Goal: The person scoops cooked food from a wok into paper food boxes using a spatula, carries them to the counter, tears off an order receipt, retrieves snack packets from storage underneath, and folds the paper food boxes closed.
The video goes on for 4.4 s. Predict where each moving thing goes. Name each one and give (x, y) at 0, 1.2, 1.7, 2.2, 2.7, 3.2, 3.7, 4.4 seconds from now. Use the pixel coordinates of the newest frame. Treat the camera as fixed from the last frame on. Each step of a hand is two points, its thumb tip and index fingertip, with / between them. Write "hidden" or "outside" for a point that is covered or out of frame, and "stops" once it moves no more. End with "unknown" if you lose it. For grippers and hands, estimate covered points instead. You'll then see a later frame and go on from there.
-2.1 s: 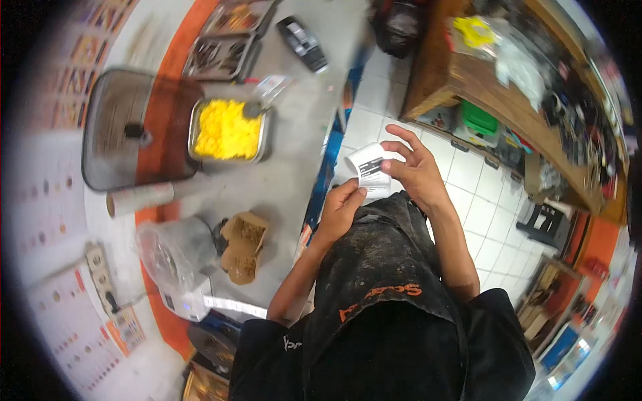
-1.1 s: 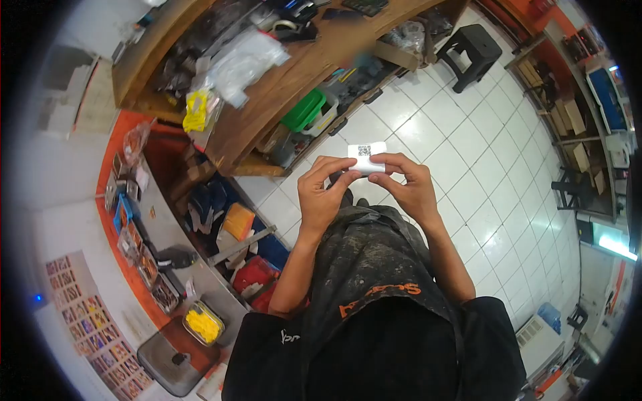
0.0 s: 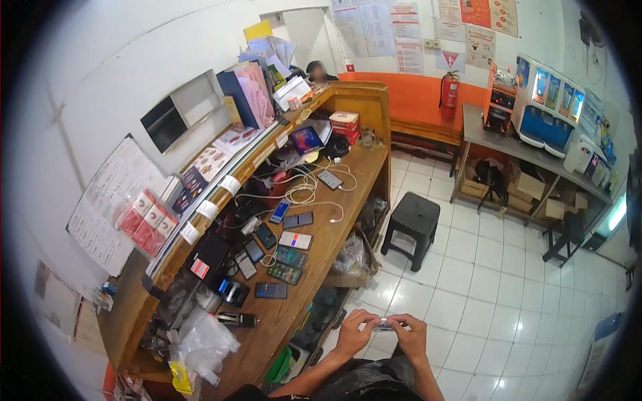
white paper receipt: (383, 323) (464, 166) (437, 153) (451, 147) (450, 143) (445, 149) (447, 226) (324, 306)
left hand: (378, 321)/(377, 319) (461, 164)/(459, 165) (426, 148)/(425, 151) (446, 148)/(442, 149) (445, 141)/(443, 145) (441, 143)/(440, 148) (440, 237)/(443, 239) (311, 314)/(320, 316)
right hand: (389, 322)/(390, 318) (464, 167)/(465, 165) (449, 138)/(449, 138) (448, 143)/(445, 148) (446, 138)/(444, 141) (440, 148)/(440, 150) (437, 226)/(435, 229) (308, 304)/(312, 301)

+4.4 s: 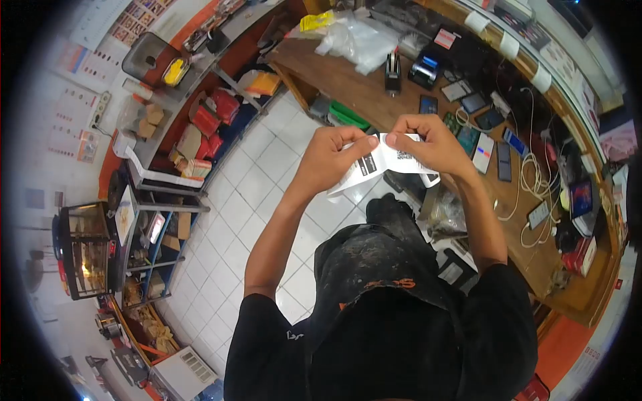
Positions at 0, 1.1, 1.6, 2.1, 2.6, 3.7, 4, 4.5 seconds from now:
white paper receipt: (383, 160) (430, 11) (416, 2) outside outside outside stops
left hand: (373, 141)/(371, 153) (362, 51)/(367, 44) outside/(400, 8) outside outside outside outside (331, 76)/(337, 69)
right hand: (388, 140)/(393, 147) (446, 11)/(441, 4) (430, 2)/(433, 1) (405, 2)/(421, 9) (380, 6)/(384, 4) outside outside outside

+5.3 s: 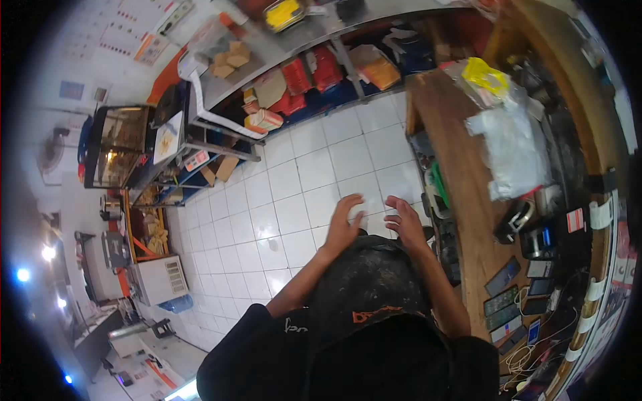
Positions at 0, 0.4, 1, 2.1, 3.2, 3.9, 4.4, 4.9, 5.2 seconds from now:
green lid with yellow handle: (437, 182) (437, 182) (437, 182) (437, 182) (437, 182) (450, 184) (486, 175) (456, 184) (454, 190)
left hand: (361, 213)/(363, 201) (258, 224)/(256, 199) (249, 216)/(253, 211) (218, 192)/(220, 193) (327, 157)/(331, 153) (453, 126)/(460, 112) (443, 135)/(451, 130) (436, 147)/(436, 143) (447, 133)/(452, 125)
right hand: (397, 202)/(390, 198) (251, 199)/(246, 208) (248, 156)/(254, 157) (237, 261)/(245, 261) (313, 231)/(313, 236) (436, 197)/(442, 191) (487, 202)/(496, 200) (430, 192)/(442, 188) (471, 233)/(481, 233)

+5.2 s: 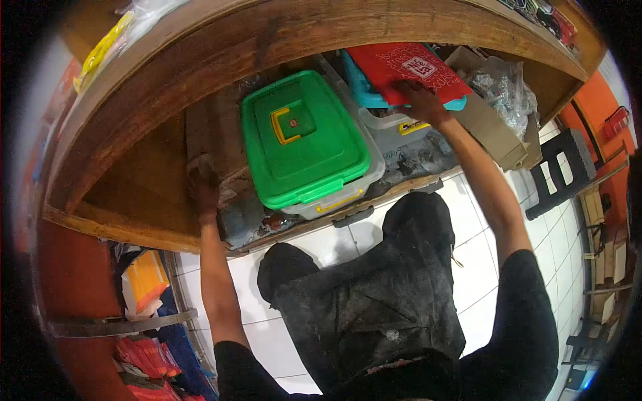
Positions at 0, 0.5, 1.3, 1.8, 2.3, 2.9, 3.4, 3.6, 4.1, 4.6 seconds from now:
teal plastic lid: (401, 85) (459, 82) hidden hidden (427, 65) (458, 75) (485, 86) (480, 92) (466, 86) (466, 86)
flat red bag: (409, 70) (435, 73) (476, 81) hidden hidden hidden (486, 94) (488, 101) (483, 124) (483, 124)
clear plastic bin with yellow latch: (406, 130) (406, 130) (406, 130) (406, 130) (406, 130) (406, 130) (422, 133) stops
clear bag of reddish-brown sachets: hidden (385, 96) (385, 96) (385, 96) (385, 96) (385, 96) (385, 96) (385, 96) (385, 96) (394, 116)
left hand: (210, 177)/(195, 165) (208, 180)/(197, 170) (199, 209)/(192, 203) (205, 202)/(201, 196) (239, 173)/(228, 161) (367, 136)/(365, 121) (436, 158)/(429, 134) (442, 168)/(435, 142) (444, 182)/(439, 151) (450, 195)/(444, 163)
right hand: (399, 102)/(396, 76) (433, 50)/(438, 31) (427, 62)/(432, 42) (443, 75)/(447, 60) (423, 71)/(424, 51) (448, 73)/(459, 51) (472, 90)/(482, 79) (476, 106)/(483, 95) (483, 108)/(491, 104) (415, 126)/(410, 122)

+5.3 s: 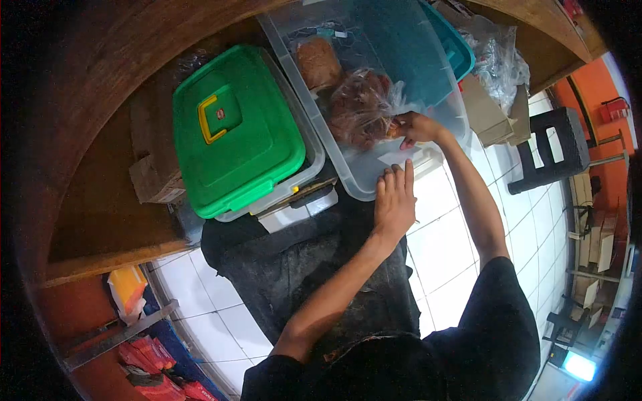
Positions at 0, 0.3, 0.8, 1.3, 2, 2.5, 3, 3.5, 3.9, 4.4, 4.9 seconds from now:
green lid with yellow handle: (238, 130) (238, 130) (238, 130) (240, 128) (169, 88) (168, 120) (219, 140) (234, 138) stops
clear plastic bin with yellow latch: (371, 90) (369, 97) (367, 93) (358, 74) (358, 74) (358, 74) (358, 74) (358, 74) (367, 59) stops
clear bag of reddish-brown sachets: (363, 107) (367, 113) (366, 112) (354, 105) (356, 103) (360, 100) (361, 59) stops
left hand: (414, 197)/(405, 160) (415, 203)/(408, 167) (413, 194)/(409, 159) (272, 181)/(262, 148) (123, 131)/(116, 120) (147, 162)/(137, 148) (257, 202)/(236, 178) (352, 152)/(345, 119) (373, 121)/(369, 104) (354, 95)/(344, 81) (356, 96)/(344, 80)
right hand: (394, 132)/(389, 124) (401, 135)/(397, 137) (396, 124)/(393, 103) (378, 94)/(374, 79) (379, 92)/(378, 93) (382, 81)/(377, 84) (439, 132)/(449, 120) (480, 131)/(482, 127) (481, 117)/(486, 120) (492, 74)/(493, 70) (512, 109)/(518, 122)

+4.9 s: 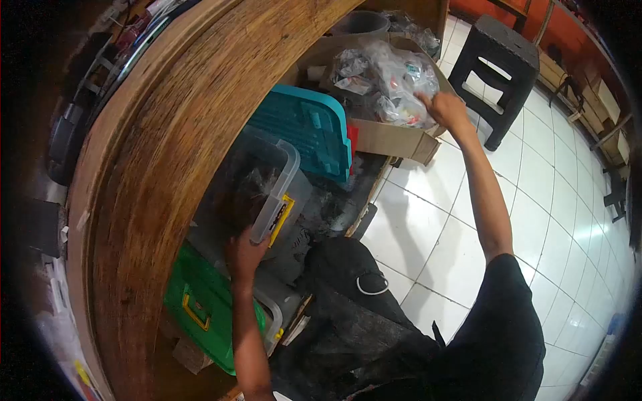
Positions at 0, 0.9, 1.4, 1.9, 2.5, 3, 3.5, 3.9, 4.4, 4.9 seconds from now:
clear plastic bin with yellow latch: (251, 198) (244, 198) (283, 237) stops
white and teal snack packet: hidden (448, 60) (401, 116) (345, 160) (295, 388) hidden hidden hidden hidden hidden
white and teal snack packet: hidden (386, 96) (386, 96) (386, 96) (442, 54) hidden hidden hidden hidden hidden
left hand: (268, 235)/(252, 227) (270, 235)/(252, 229) (367, 181)/(347, 156) (341, 181)/(330, 166) (304, 396)/(294, 381) unknown
right hand: (417, 102)/(435, 105) (446, 74)/(447, 66) (405, 132)/(412, 92) (390, 88)/(400, 87) (446, 62)/(442, 57) unknown

